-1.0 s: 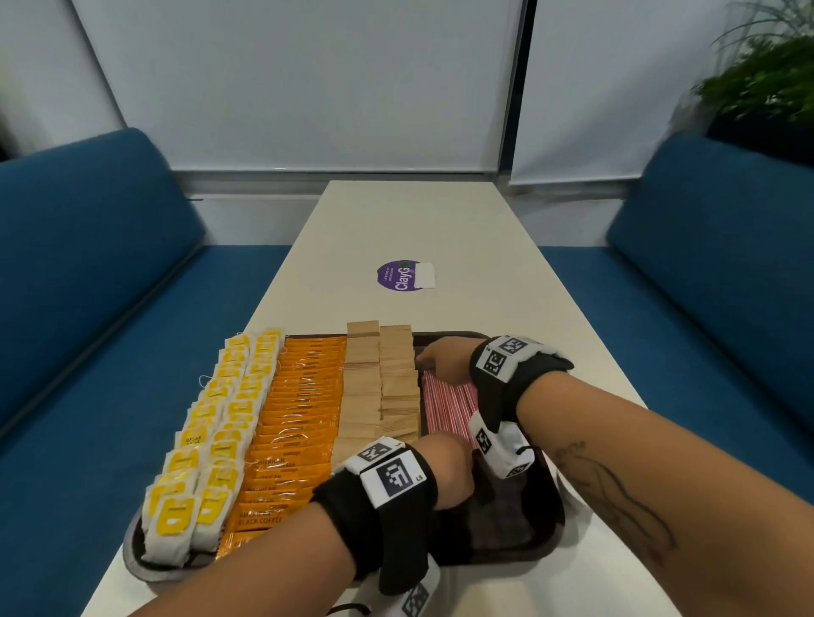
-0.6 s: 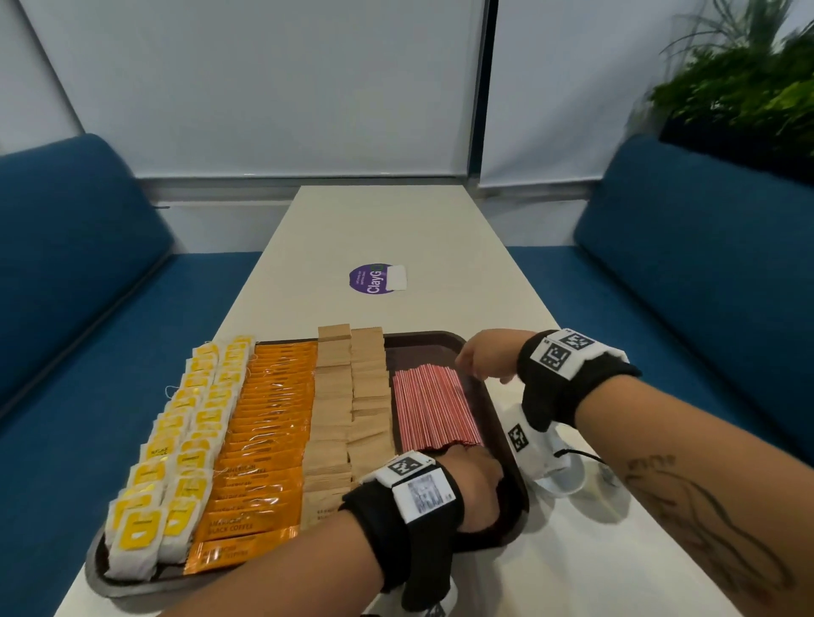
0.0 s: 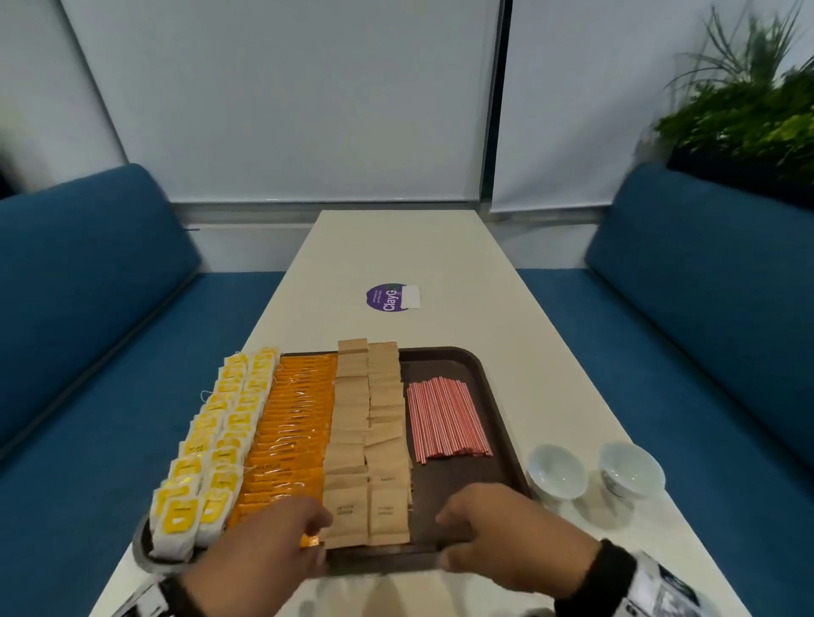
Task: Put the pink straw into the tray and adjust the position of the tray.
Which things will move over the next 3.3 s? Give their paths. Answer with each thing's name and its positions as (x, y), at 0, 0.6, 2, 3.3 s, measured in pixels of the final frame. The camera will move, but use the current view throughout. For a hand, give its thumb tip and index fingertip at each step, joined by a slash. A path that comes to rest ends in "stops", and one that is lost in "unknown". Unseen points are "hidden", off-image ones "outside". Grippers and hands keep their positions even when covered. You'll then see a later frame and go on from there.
brown tray with tea bags and sachets: (346, 452) (351, 449) (388, 375) (387, 373)
small white cup: (631, 471) (631, 471) hidden (543, 340)
small white cup: (557, 473) (557, 473) (557, 473) (575, 389)
left hand: (344, 531)/(354, 507) (195, 559)/(206, 554) (483, 498)/(472, 430) (581, 414)/(557, 374)
right hand: (434, 552)/(432, 534) (433, 529)/(423, 526) (568, 451)/(539, 405) (557, 356)/(524, 330)

